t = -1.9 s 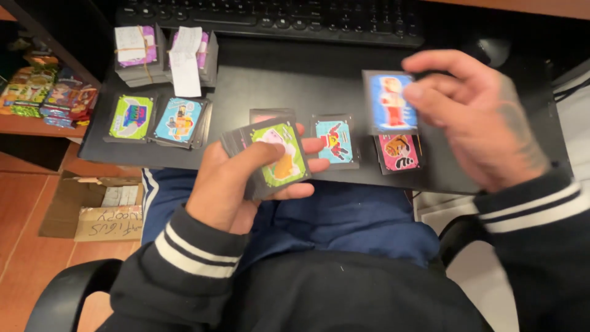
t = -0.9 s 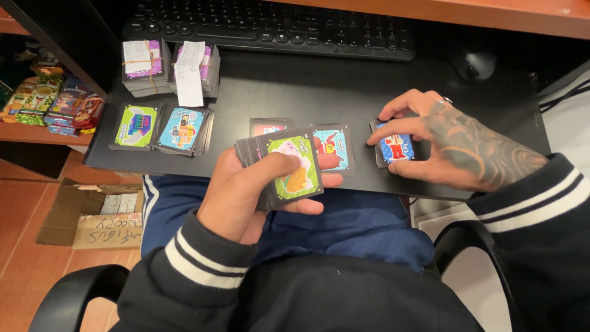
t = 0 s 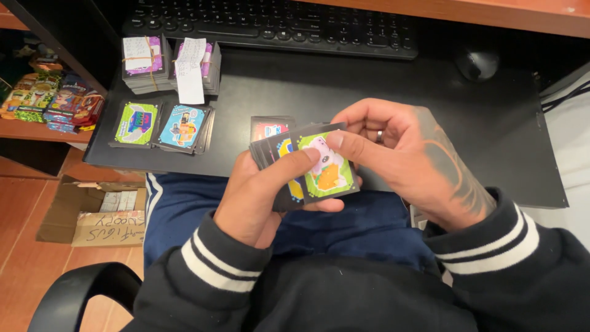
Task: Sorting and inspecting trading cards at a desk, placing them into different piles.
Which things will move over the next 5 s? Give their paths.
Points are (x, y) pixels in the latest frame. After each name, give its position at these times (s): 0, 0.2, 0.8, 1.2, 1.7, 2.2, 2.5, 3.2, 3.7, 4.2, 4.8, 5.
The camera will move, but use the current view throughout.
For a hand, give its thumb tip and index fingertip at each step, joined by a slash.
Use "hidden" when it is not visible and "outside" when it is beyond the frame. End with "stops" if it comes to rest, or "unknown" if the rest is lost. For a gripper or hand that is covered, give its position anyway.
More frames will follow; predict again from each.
deck of black-bordered trading cards: (290, 168) (287, 166) (263, 154) (254, 154) (270, 161) (266, 163) (262, 160) (256, 156) (250, 152) (230, 147) (250, 151) (248, 153)
green card with pink and orange animal: (327, 164) (327, 154) (308, 145) (332, 147) (328, 148) hidden hidden hidden hidden hidden hidden hidden
yellow card with blue figure: (290, 169) (289, 166) (271, 152) (279, 146) (347, 130) (342, 159) hidden hidden hidden hidden hidden hidden
orange card with black and white figure: hidden hidden hidden (244, 153) (282, 158) (311, 143) (328, 151) hidden hidden hidden hidden hidden
pink card with yellow creature: hidden hidden hidden hidden hidden (275, 163) (277, 156) (329, 147) (325, 152) (325, 152) hidden hidden
orange card with pale round creatures: hidden hidden hidden hidden hidden hidden (249, 162) (276, 151) (331, 125) hidden hidden hidden
light blue card with dark winged block: hidden hidden hidden hidden hidden hidden hidden (244, 160) (260, 149) (261, 142) (327, 149) (327, 149)
orange card with white figure: hidden hidden hidden hidden hidden hidden hidden hidden hidden (220, 147) (271, 148) (300, 131)
pink card with blue and white figures: hidden hidden hidden hidden hidden hidden hidden hidden hidden hidden (235, 146) (257, 153)
left hand: (320, 153)/(336, 143) (315, 149)/(313, 136) (300, 139)/(299, 127) (279, 143)/(273, 134) (286, 152)/(304, 140) (309, 150)/(314, 135) (281, 147)/(286, 140) (277, 141)/(276, 133) (263, 141)/(284, 134) (263, 135)/(253, 135) (278, 141)/(280, 136) (276, 129)/(287, 131)
right hand: (327, 138)/(328, 136) (349, 110)/(329, 119) (318, 125)/(327, 129) (337, 141)/(340, 124) (351, 117)/(356, 95) (317, 130)/(328, 136) (333, 140)/(343, 123) (330, 138)/(349, 119) (336, 106)/(343, 95) (286, 84)/(279, 112) (308, 121)/(314, 121) (305, 110)/(313, 107)

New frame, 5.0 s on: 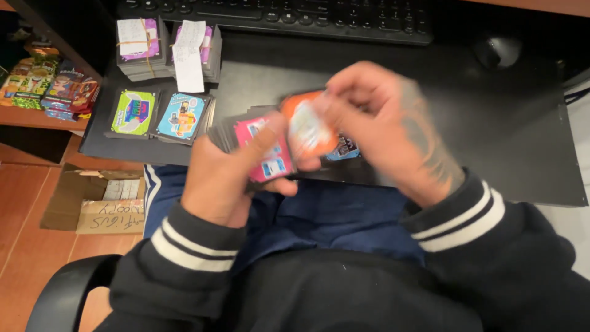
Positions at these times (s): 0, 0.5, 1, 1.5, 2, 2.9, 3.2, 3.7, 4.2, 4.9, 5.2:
deck of black-bordered trading cards: (254, 148) (238, 136) (221, 133) (218, 138) (206, 130) (272, 139) (274, 144) (296, 147) stops
orange card with white figure: (310, 124) (295, 138) (280, 152) hidden hidden hidden hidden hidden hidden hidden hidden
pink card with blue and white figures: (264, 148) (255, 132) (297, 115) hidden hidden hidden hidden hidden hidden hidden hidden
light blue card with three figures: hidden hidden (236, 128) (279, 107) (274, 134) hidden hidden (266, 116) stops
yellow card with red figure: hidden hidden hidden (226, 135) (230, 123) (404, 144) (404, 144) hidden hidden hidden hidden
purple card with winged block: hidden hidden hidden hidden (189, 124) (292, 137) (388, 100) hidden hidden hidden hidden
pink card with striped orange creature: hidden hidden hidden hidden hidden (253, 135) (284, 142) (336, 143) (404, 135) hidden hidden
blue card with brown figure: hidden hidden hidden hidden hidden hidden hidden (295, 140) (323, 147) (379, 140) (404, 137)
yellow card with blue figure: hidden hidden hidden hidden hidden hidden hidden hidden (285, 142) (335, 147) (382, 113)
green card with pink and orange animal: hidden hidden hidden hidden hidden hidden hidden hidden hidden (310, 144) (324, 147)
left hand: (284, 123)/(295, 123) (262, 119)/(278, 119) (242, 113)/(261, 115) (253, 110)/(261, 114) (238, 110)/(239, 106) (303, 131)/(294, 122) (288, 136)/(315, 125) (337, 135)/(327, 129) (329, 136)/(318, 131) (339, 137)/(326, 128) (315, 131)/(331, 131)
right hand: (315, 102)/(324, 99) (284, 96)/(302, 102) (305, 97)/(309, 84) (285, 89)/(297, 80) (273, 105)/(291, 106) (357, 96)/(352, 101) (398, 84)/(404, 50) (338, 118)/(350, 130) (385, 100)/(386, 102) (358, 122)/(355, 123) (393, 99)/(399, 82)

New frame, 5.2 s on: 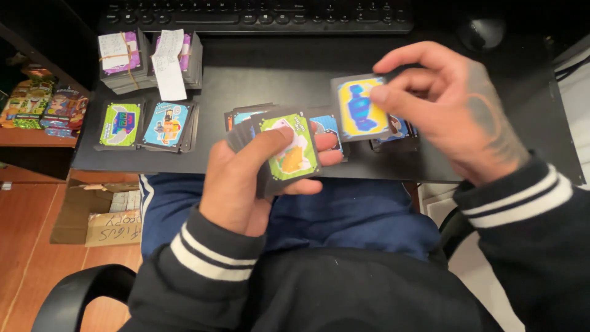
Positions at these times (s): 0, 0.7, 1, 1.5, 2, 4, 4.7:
deck of black-bordered trading cards: (278, 150) (254, 147) (253, 147) (260, 146) (259, 152) (352, 214) hidden
yellow card with blue figure: (362, 108) (324, 147) hidden hidden hidden hidden hidden
green card with pink and orange animal: (289, 147) (326, 114) (306, 136) (306, 136) (306, 136) hidden hidden
blue card with red figure: hidden (256, 146) (276, 145) (374, 119) (359, 117) stops
orange card with black and white figure: hidden hidden (242, 149) (269, 141) (335, 104) (311, 135) (311, 135)
pink card with yellow creature: hidden hidden hidden (241, 148) (269, 149) (355, 218) hidden
left hand: (292, 131)/(313, 130) (265, 129)/(292, 126) (285, 131)/(285, 127) (275, 127)/(290, 120) (268, 129)/(297, 131) (375, 227)/(383, 214) (354, 133)/(349, 140)
right hand: (371, 93)/(377, 75) (338, 100)/(343, 80) (303, 114)/(309, 118) (376, 104)/(385, 87) (344, 93)/(353, 75) outside (379, 31)/(375, 35)

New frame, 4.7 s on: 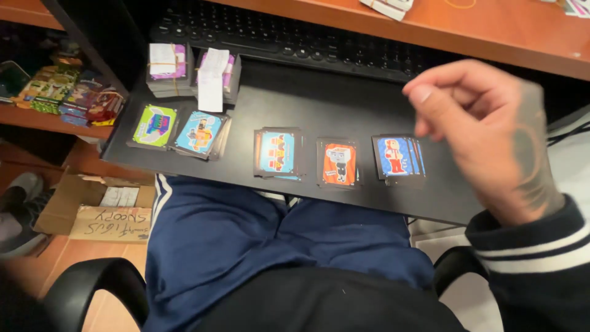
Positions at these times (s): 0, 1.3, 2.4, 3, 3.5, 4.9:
deck of black-bordered trading cards: hidden (330, 180) (285, 161) (294, 163) (289, 163) (312, 167)
pink card with yellow creature: hidden (344, 181) (383, 133) (371, 144) (359, 154) (359, 154)
purple card with orange-headed figure: hidden (315, 173) (293, 157) (329, 161) (452, 110) hidden
yellow card with dark creature: hidden hidden hidden (288, 160) (304, 162) hidden
purple card with teal creature: hidden hidden hidden hidden (273, 160) (358, 152)
left hand: (383, 170)/(374, 174) (347, 173)/(362, 168) (303, 149)/(324, 149) (336, 159)/(328, 152) (313, 152)/(318, 153) (352, 152)/(349, 154)
right hand: (414, 89)/(409, 91) (392, 131)/(386, 134) (388, 127)/(396, 105) (331, 148)/(343, 151) (467, 99)/(476, 92) (378, 133)/(376, 130)

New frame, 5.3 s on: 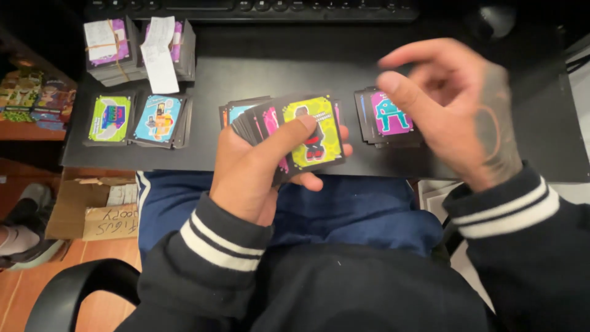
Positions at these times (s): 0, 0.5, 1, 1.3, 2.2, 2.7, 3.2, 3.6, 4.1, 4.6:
deck of black-bordered trading cards: (290, 136) (292, 134) (285, 136) (299, 143) (290, 142) (279, 144) (280, 145) (297, 146) (300, 140) (230, 120)
lime card with black and red figure: (313, 132) (384, 114) (384, 114) (384, 114) hidden hidden hidden hidden hidden hidden
magenta card with striped-hat figure: (275, 132) (306, 131) (331, 128) (391, 99) hidden hidden hidden hidden hidden hidden
pink card with striped orange creature: hidden (269, 127) (283, 136) (309, 139) (383, 124) stops
yellow card with purple and red figure: hidden hidden hidden hidden (327, 134) (362, 103) hidden hidden hidden (309, 135)
green card with red and white figure: hidden hidden hidden hidden (281, 141) (297, 138) (313, 143) (328, 135) (334, 123) (272, 100)
light blue card with red creature: hidden hidden hidden hidden hidden hidden (268, 143) (288, 144) (302, 139) (236, 122)
left hand: (317, 122)/(329, 116) (311, 122)/(329, 121) (333, 123)/(329, 124) (307, 122)/(341, 122) (329, 121)/(324, 117) (302, 119)/(325, 118) (318, 124)/(315, 122) (319, 121)/(338, 119) (319, 113)/(330, 104) (254, 91)/(263, 88)
right hand: (381, 81)/(381, 71) (394, 72)/(401, 58) (395, 74)/(393, 65) (390, 81)/(394, 62) (357, 101)/(356, 99) (372, 89)/(372, 61) (336, 90)/(321, 108) (330, 116)/(332, 98) (335, 97)/(335, 81) (302, 52)/(281, 44)

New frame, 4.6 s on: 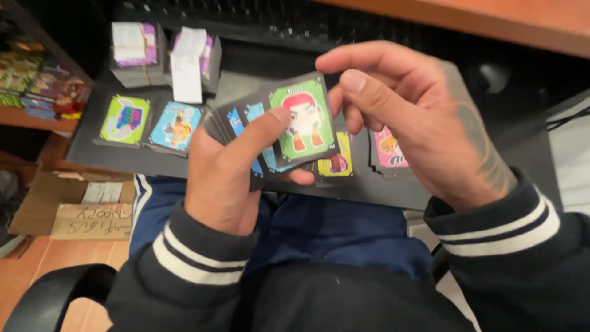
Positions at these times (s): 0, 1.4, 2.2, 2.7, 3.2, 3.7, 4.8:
deck of black-bordered trading cards: (258, 134) (267, 146) (258, 146) (255, 146) (298, 160) (309, 149) (307, 151)
light blue card with red creature: (264, 136) (331, 149) hidden hidden hidden hidden hidden
blue card with hat-wearing creature: (240, 131) (284, 141) (335, 151) (335, 151) hidden hidden hidden
pink card with white figure: hidden (250, 140) (291, 140) (393, 107) hidden hidden hidden
magenta card with striped-hat figure: hidden hidden (247, 146) (264, 141) (356, 120) hidden hidden
lime card with black and red figure: hidden hidden hidden hidden (308, 158) (345, 148) hidden
purple card with teal creature: hidden hidden hidden hidden hidden (302, 146) (397, 138)
left hand: (288, 110)/(292, 107) (298, 124)/(307, 132) (288, 126)/(285, 122) (268, 127)/(298, 126) (332, 137)/(343, 146) (355, 140)/(348, 137) (347, 138)/(351, 135)
right hand: (343, 80)/(319, 68) (337, 138)/(343, 134) (343, 129)/(350, 123) (407, 101)/(407, 75) (364, 122)/(370, 114) (373, 129)/(371, 129) (398, 120)/(389, 106)

